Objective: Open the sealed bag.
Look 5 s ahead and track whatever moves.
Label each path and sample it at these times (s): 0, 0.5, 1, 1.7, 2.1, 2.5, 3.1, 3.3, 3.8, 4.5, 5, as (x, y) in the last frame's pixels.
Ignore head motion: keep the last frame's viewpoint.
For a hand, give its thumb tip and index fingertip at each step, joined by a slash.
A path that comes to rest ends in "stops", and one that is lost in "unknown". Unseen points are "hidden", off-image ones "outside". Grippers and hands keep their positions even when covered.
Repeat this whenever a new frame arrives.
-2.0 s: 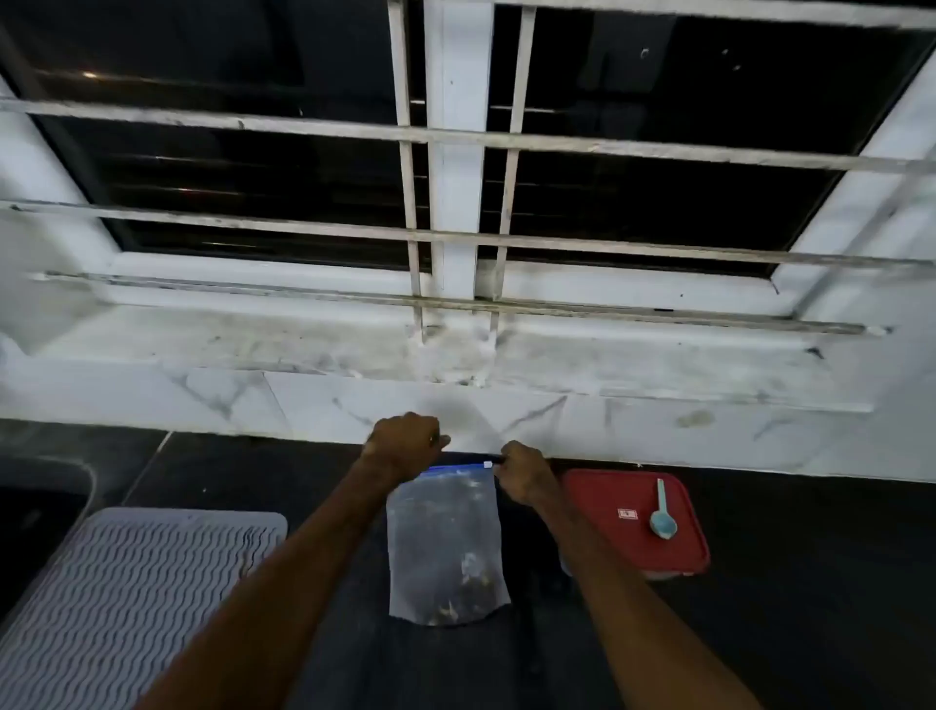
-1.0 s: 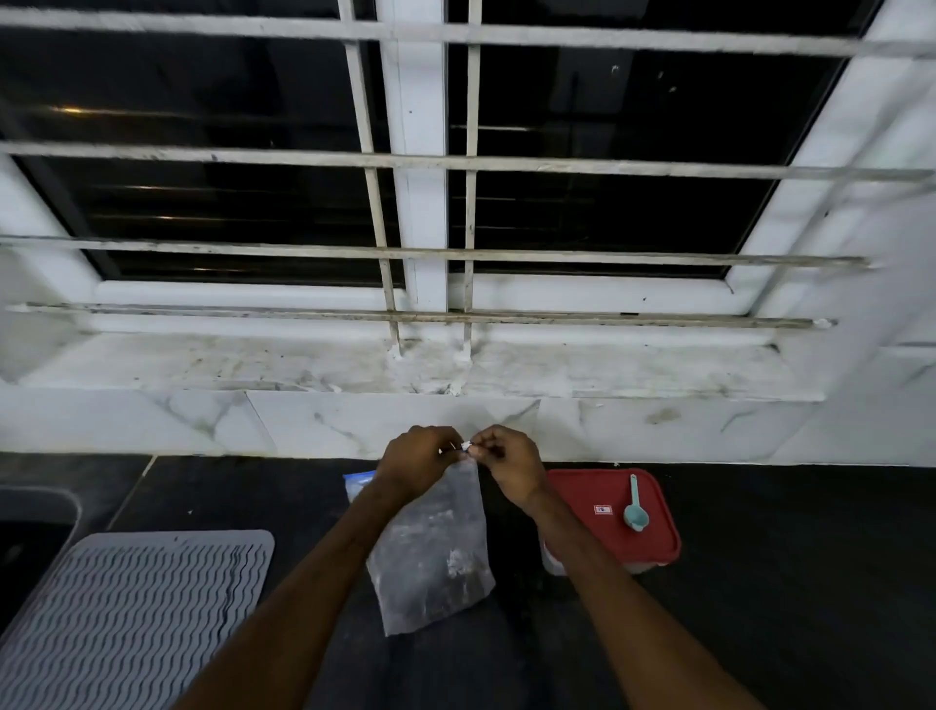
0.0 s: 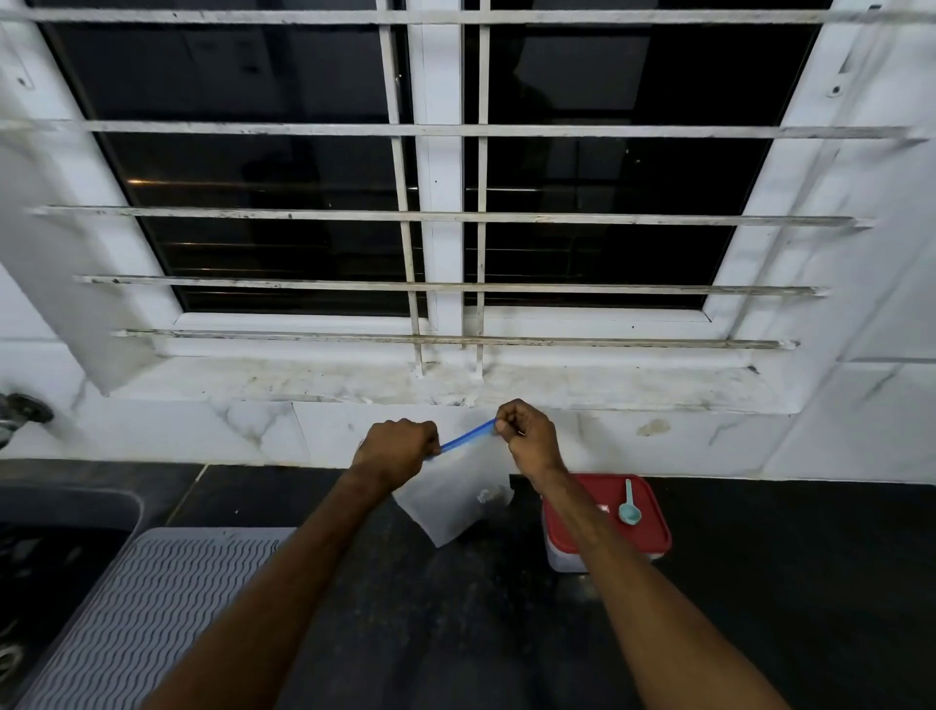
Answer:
clear zip bag with blue seal: (455, 486) (467, 488) (458, 509) (464, 504) (474, 507) (453, 470) (480, 502) (467, 496) (460, 461) (464, 477) (470, 497)
left hand: (425, 444)/(433, 440) (440, 440)/(432, 452) (463, 445)/(462, 458) (436, 430)/(451, 440) (439, 429)/(443, 457) (430, 416)/(438, 441) (465, 447)/(448, 464) (435, 440)/(442, 458) (434, 435)/(458, 448) (428, 448)/(454, 445) (434, 431)/(450, 452)
right hand: (502, 430)/(497, 426) (498, 422)/(494, 418) (484, 413)/(486, 411) (479, 448)/(467, 453) (462, 433)/(472, 445) (469, 453)/(474, 459) (465, 448)/(464, 449) (454, 438)/(482, 434) (481, 438)/(467, 438) (467, 425)/(451, 446) (458, 446)/(454, 451)

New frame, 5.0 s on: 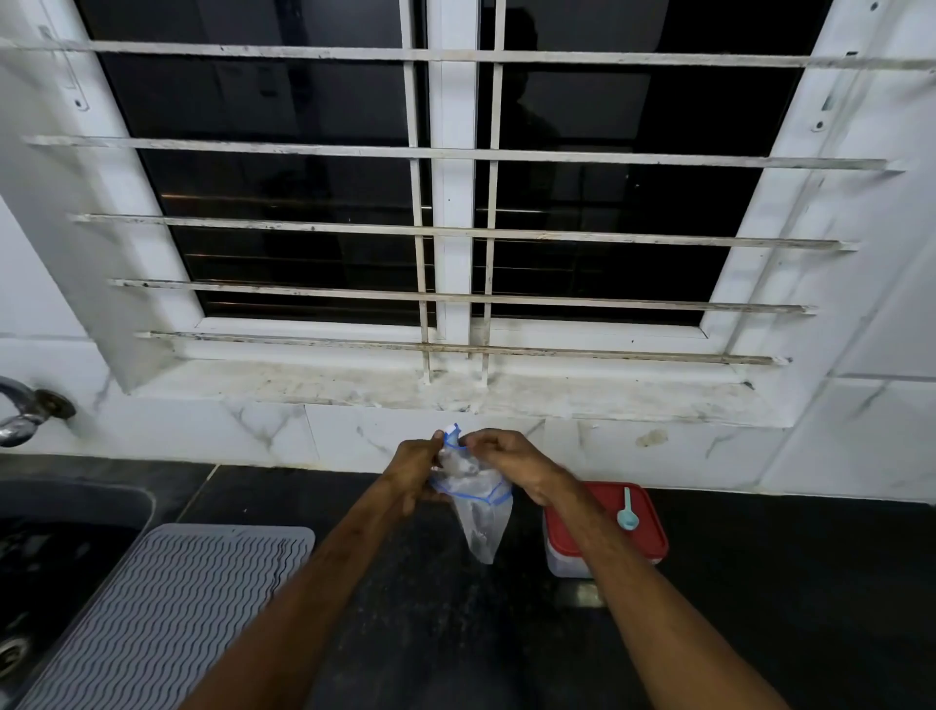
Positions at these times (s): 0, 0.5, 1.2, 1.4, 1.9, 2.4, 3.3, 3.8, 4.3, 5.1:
clear zip bag with blue seal: (474, 495) (481, 494) (471, 479) (463, 473) (466, 508) (457, 496) (469, 515) (475, 503) (456, 501) (440, 521)
left hand: (441, 431)/(456, 453) (477, 419)/(473, 426) (438, 443)/(453, 457) (426, 443)/(444, 459) (468, 460)/(461, 476) (441, 463)/(466, 476) (458, 493)/(433, 441) (447, 476)/(475, 471) (478, 458)/(468, 464) (414, 514)/(423, 512)
right hand: (464, 445)/(459, 450) (466, 423)/(457, 437) (481, 457)/(488, 463) (485, 453)/(470, 453) (468, 454)/(478, 440) (474, 457)/(473, 467) (464, 473)/(470, 478) (472, 446)/(473, 464) (448, 488)/(463, 478) (455, 520)/(470, 510)

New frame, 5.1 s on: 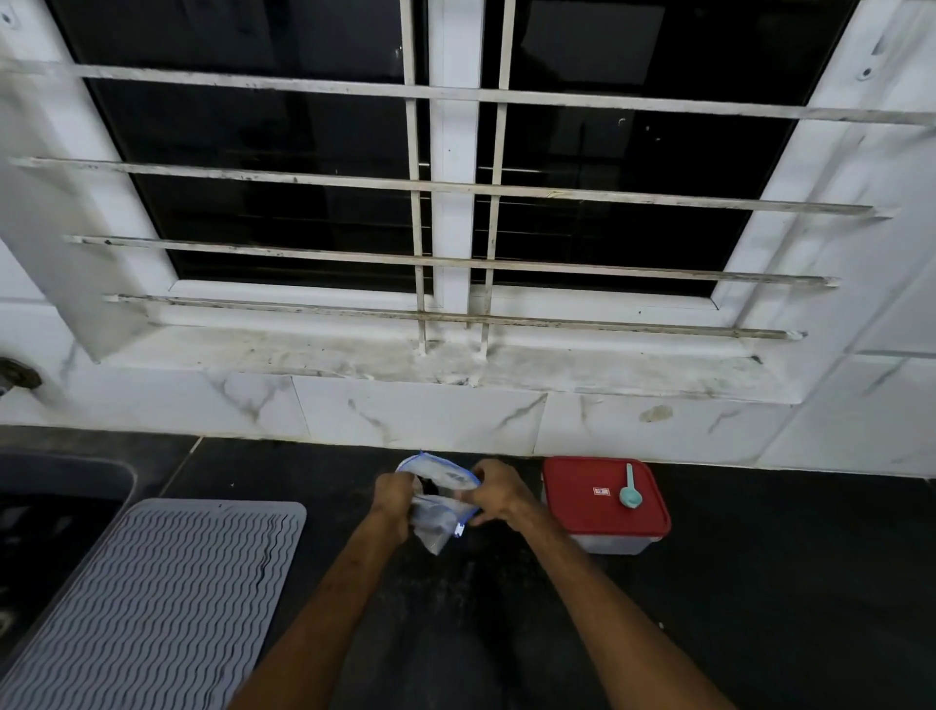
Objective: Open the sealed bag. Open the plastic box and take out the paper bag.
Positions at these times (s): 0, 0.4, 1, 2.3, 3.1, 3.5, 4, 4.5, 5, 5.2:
clear zip bag with blue seal: (439, 501) (447, 470) (451, 486) (435, 489) stops
red plastic lid: (605, 496) (605, 496) (605, 496) (588, 493) (581, 505) (580, 507) (556, 493) (570, 499) stops
clear plastic box: (603, 526) (603, 526) (603, 526) (589, 524) (578, 535) (578, 539) (559, 525) (567, 531) stops
small teal measuring scoop: (630, 492) (630, 492) (630, 492) hidden (666, 530) (660, 543) (670, 556) (682, 572) stops
left hand: (410, 492)/(420, 491) (430, 453)/(431, 458) (449, 474)/(407, 493) (573, 529)/(545, 528) (532, 520)/(521, 521) (535, 527)/(520, 528) (509, 510)/(500, 527) (523, 514)/(515, 525) (549, 559)/(512, 493) (538, 530)/(514, 491)
right hand: (454, 500)/(470, 488) (467, 459)/(455, 452) (468, 478)/(467, 473) (623, 491)/(630, 472) (662, 530)/(671, 531) (667, 570)/(660, 550) (634, 537)/(630, 516) (618, 525)/(620, 500) (524, 568)/(552, 541) (526, 525)/(546, 493)

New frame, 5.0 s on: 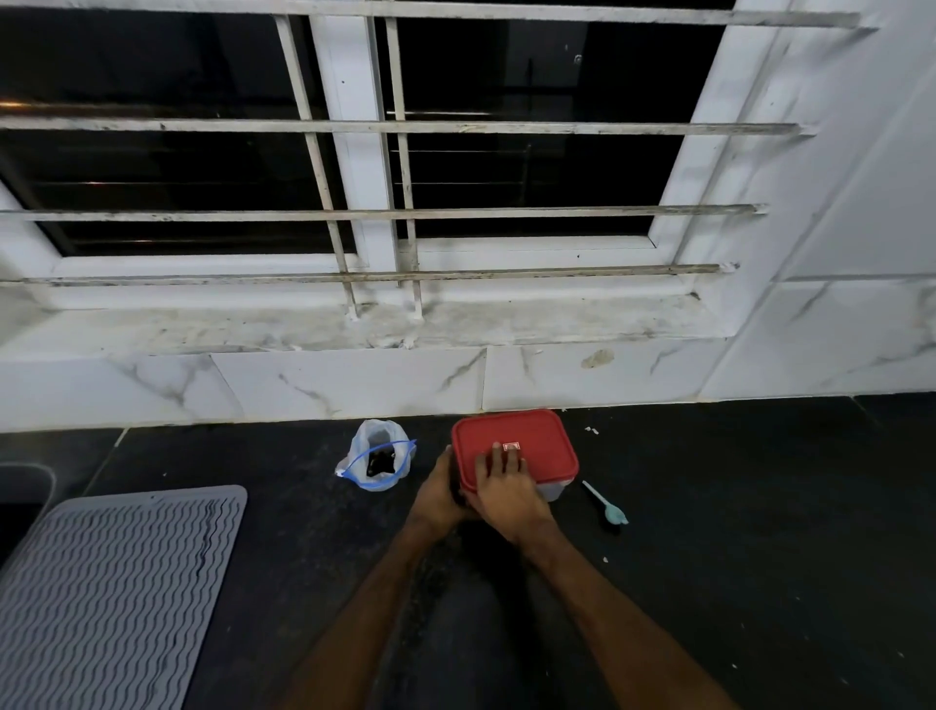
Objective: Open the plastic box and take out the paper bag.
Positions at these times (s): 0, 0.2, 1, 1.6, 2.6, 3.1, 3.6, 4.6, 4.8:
red plastic lid: (513, 448) (513, 449) (506, 389) (638, 503) (556, 584) stops
small white paper filter bag: hidden hidden (498, 469) (498, 469) (486, 477) (486, 475) (494, 426) (483, 460) (483, 464)
left hand: (491, 512)/(456, 452) (482, 485)/(458, 449) (485, 500)/(465, 467) (463, 514)/(463, 497) (470, 485)/(467, 507) (474, 487)/(467, 505) (469, 435)/(458, 461) (467, 455)/(475, 458) (470, 468)/(480, 461)
right hand: (470, 523)/(498, 493) (468, 482)/(488, 448) (519, 379)/(525, 378) (695, 529)/(687, 521) (495, 467)/(490, 447) (489, 480)/(491, 449) (504, 433)/(512, 424) (477, 454)/(485, 459) (482, 454)/(484, 463)

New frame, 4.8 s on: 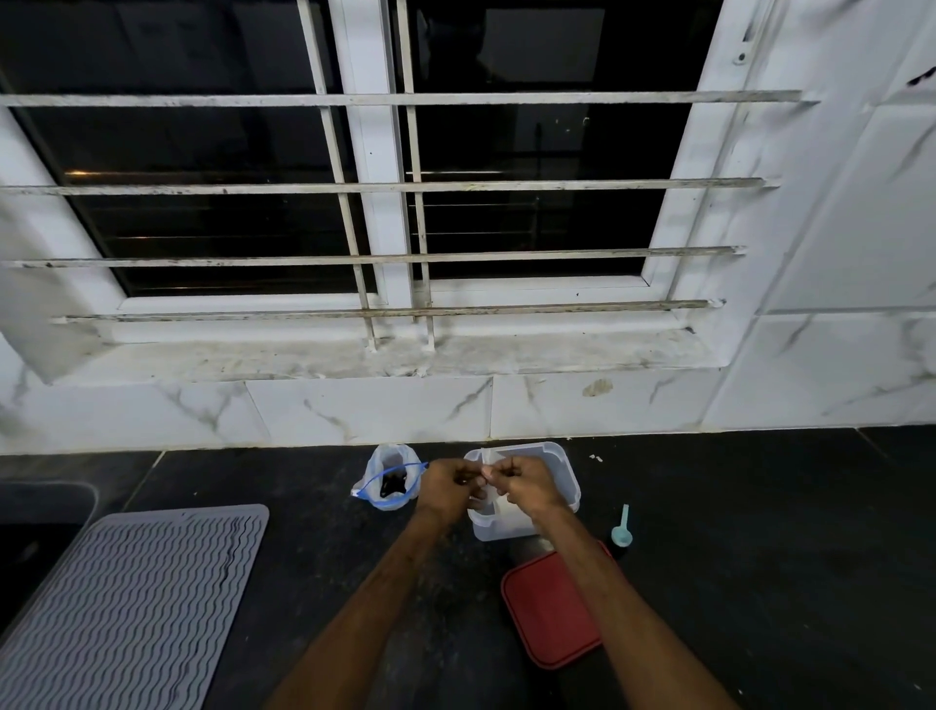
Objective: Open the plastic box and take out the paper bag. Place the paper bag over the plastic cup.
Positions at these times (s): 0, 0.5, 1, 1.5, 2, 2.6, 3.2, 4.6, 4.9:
clear zip bag with blue seal: (389, 477) (389, 477) (389, 477) (389, 477) (389, 477) (390, 475) (395, 480) (401, 523) (407, 530)
small white paper filter bag: (487, 480) (484, 484) (478, 482) (479, 488) (446, 506) (345, 491) (360, 453) (376, 471) (366, 482)
left hand: (476, 484)/(485, 479) (470, 477)/(477, 484) (460, 465)/(453, 471) (465, 466)/(461, 473) (470, 547)/(453, 479) (369, 497)/(353, 497) (378, 464)/(362, 456) (400, 481)/(380, 475) (390, 497)/(380, 490)
right hand: (487, 471)/(488, 479) (494, 478)/(489, 482) (498, 468)/(491, 459) (496, 483)/(492, 483) (457, 498)/(448, 504) (395, 482)/(408, 454) (412, 462)/(403, 458) (407, 483)/(403, 469) (414, 492)/(411, 483)

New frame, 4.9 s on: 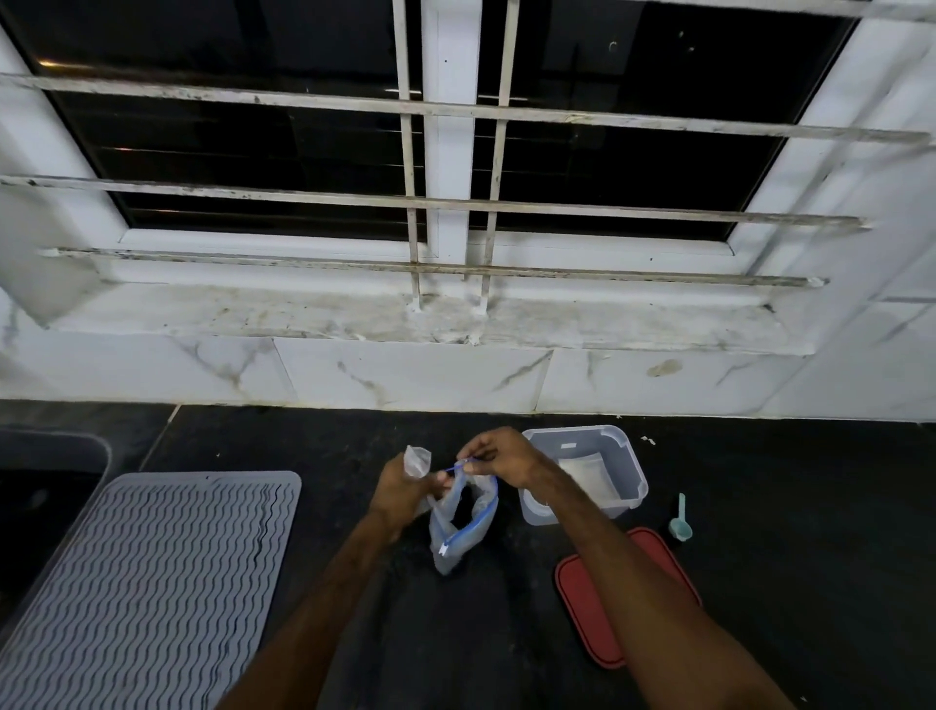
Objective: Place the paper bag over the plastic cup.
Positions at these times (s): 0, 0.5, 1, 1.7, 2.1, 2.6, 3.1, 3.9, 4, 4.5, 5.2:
red plastic lid: (622, 597) (622, 597) (622, 597) (622, 597) (629, 599) (617, 578) (633, 586) stops
small white paper filter bag: (417, 463) (423, 486) (430, 482) (511, 555) (576, 559) (584, 548) (576, 551) (586, 559) (585, 558) (591, 554) (597, 529)
left hand: (443, 480)/(431, 472) (430, 490)/(428, 491) (451, 496)/(430, 487) (555, 567)/(523, 545) (632, 581)/(588, 544) (634, 561)/(590, 533) (595, 551)/(589, 534) (581, 546)/(563, 574) (567, 557)/(557, 579) (580, 548)/(566, 578) (609, 523)/(583, 564)
right hand: (467, 475)/(462, 463) (462, 453)/(464, 451) (484, 441)/(485, 437) (670, 495)/(664, 486) (641, 585)/(641, 577) (626, 565)/(640, 550) (570, 553)/(578, 533) (575, 542)/(580, 535) (586, 532)/(588, 520) (584, 532)/(589, 503) (594, 510)/(594, 485)

